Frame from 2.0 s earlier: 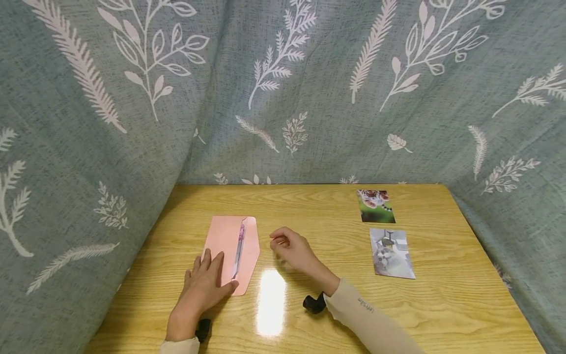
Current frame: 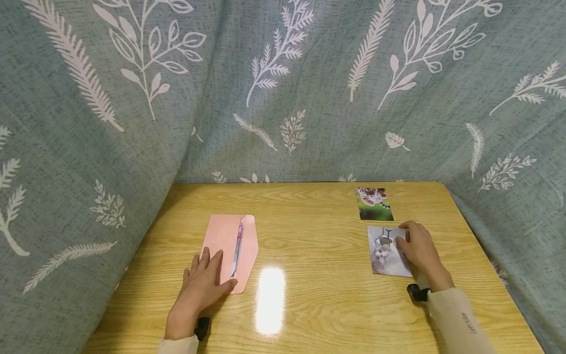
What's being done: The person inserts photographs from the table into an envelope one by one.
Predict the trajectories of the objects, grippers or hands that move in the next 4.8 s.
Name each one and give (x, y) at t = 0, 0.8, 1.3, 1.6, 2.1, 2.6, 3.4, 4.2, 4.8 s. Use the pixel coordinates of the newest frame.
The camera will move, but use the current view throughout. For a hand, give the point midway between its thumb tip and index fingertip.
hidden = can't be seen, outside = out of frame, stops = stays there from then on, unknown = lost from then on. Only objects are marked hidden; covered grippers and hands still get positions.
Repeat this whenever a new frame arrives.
pale lavender-grey photograph: (389, 251) (365, 250) (341, 244) (324, 236) (301, 233) (278, 233) (258, 241) (246, 248) (243, 251)
right hand: (390, 230) (371, 228) (348, 223) (331, 216) (309, 213) (286, 214) (265, 222) (251, 228) (245, 229)

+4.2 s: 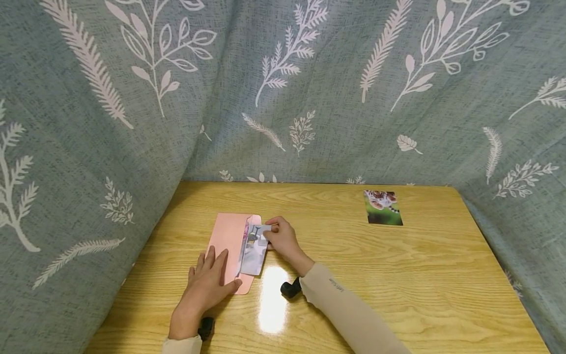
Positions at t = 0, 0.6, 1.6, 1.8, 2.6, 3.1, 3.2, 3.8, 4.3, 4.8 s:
right hand: (258, 228) (251, 229) (256, 238) (255, 243) (248, 243) (244, 242) (244, 242) (241, 242) (244, 243) (278, 228)

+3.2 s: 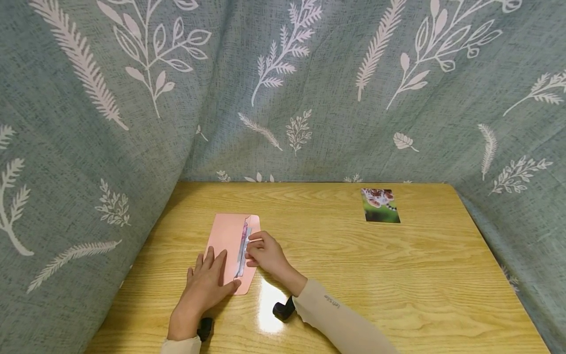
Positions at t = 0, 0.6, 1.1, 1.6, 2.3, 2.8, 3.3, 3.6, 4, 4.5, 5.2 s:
green tiger photograph: (380, 206) (380, 206) (380, 206) (380, 206) (380, 206) (380, 206) (380, 206) (378, 205) (378, 207) (377, 210) (352, 215)
right hand: (241, 242) (239, 242) (241, 243) (275, 228) (328, 206) (365, 191) (376, 191) (375, 193) (382, 192) (383, 191) (360, 198)

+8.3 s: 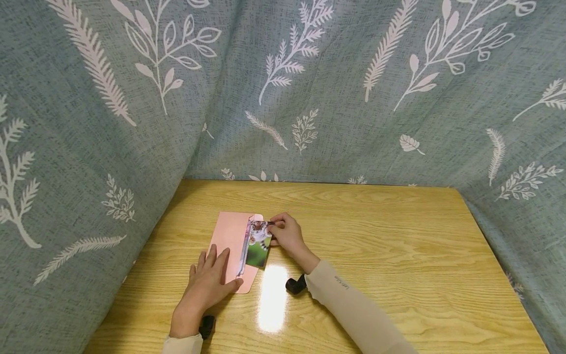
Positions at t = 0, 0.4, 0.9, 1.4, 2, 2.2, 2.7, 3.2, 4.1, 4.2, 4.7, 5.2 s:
green tiger photograph: (257, 244) (253, 246) (251, 247) (250, 247) (253, 249) (253, 249) (253, 249) (249, 249) stops
right hand: (262, 223) (256, 225) (251, 225) (248, 226) (254, 237) (253, 243) (251, 244) (245, 244) stops

